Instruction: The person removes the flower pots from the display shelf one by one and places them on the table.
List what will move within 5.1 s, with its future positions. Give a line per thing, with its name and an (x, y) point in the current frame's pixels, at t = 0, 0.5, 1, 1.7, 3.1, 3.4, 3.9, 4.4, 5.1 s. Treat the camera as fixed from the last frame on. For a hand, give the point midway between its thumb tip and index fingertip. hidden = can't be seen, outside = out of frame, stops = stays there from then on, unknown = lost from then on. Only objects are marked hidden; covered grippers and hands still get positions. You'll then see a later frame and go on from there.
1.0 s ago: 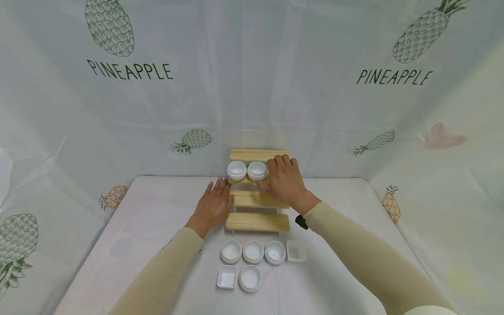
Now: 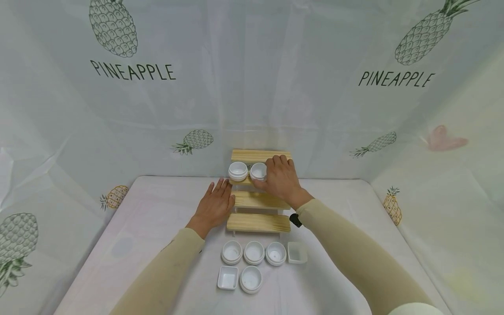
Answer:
round white flower pot: (258, 171) (260, 174) (262, 182) (263, 216) (276, 279) stops
right hand: (263, 176) (266, 177) (267, 186) (268, 220) (279, 284) (279, 284) (275, 256) (264, 207) (244, 175)

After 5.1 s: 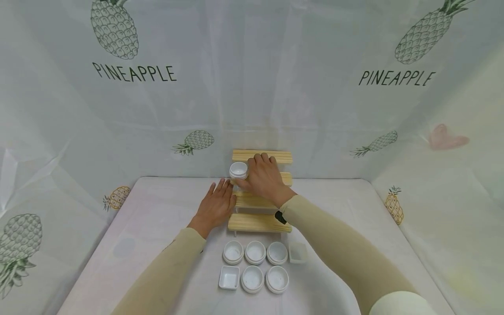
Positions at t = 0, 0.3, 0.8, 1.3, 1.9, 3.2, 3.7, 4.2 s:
round white flower pot: (239, 171) (238, 170) (241, 173) (248, 179) (259, 196) (296, 256) (302, 276) (302, 279)
right hand: (245, 176) (241, 174) (245, 176) (252, 182) (262, 200) (299, 260) (304, 280) (304, 283)

